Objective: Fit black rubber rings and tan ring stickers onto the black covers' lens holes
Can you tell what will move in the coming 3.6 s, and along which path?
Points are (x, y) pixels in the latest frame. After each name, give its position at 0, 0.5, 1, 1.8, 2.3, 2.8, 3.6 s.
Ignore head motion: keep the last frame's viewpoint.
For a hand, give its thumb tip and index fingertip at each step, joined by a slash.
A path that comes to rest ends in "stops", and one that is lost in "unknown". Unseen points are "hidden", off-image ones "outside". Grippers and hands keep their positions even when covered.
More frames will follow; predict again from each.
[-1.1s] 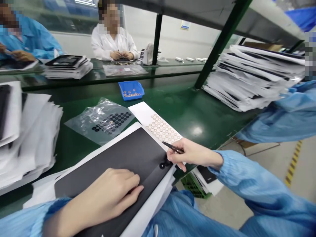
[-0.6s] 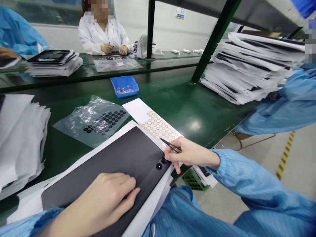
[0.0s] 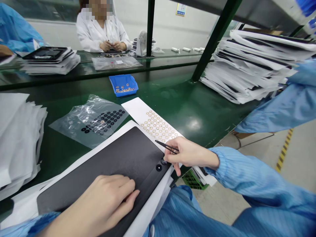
black tweezers: (167, 147) (170, 143) (192, 147) (188, 149) (183, 148) (166, 117) (86, 113)
left hand: (137, 188)/(124, 206) (150, 174)/(154, 173) (156, 172)/(164, 162) (157, 171)/(162, 163) (158, 172)/(162, 161) (159, 176)/(161, 162) (160, 178)/(157, 164)
right hand: (166, 160)/(166, 162) (161, 157)/(168, 158) (185, 149)/(179, 152) (178, 156)/(178, 155) (175, 151)/(175, 153) (146, 127)/(153, 128) (78, 128)/(89, 128)

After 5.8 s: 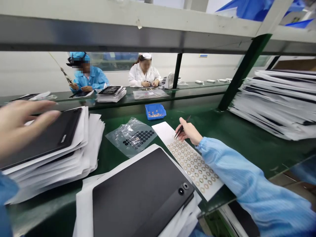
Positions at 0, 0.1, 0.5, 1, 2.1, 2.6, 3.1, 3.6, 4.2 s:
black tweezers: (182, 128) (183, 128) (184, 128) (186, 130) (210, 176) (211, 177) (221, 189) (221, 187) (220, 186)
right hand: (176, 116)/(177, 130) (176, 120)/(179, 130) (175, 127)/(180, 130) (176, 127)/(181, 134) (202, 170)/(200, 180) (201, 171)/(201, 181) (202, 180)/(203, 184) (206, 181)/(206, 182) (206, 181)/(205, 184)

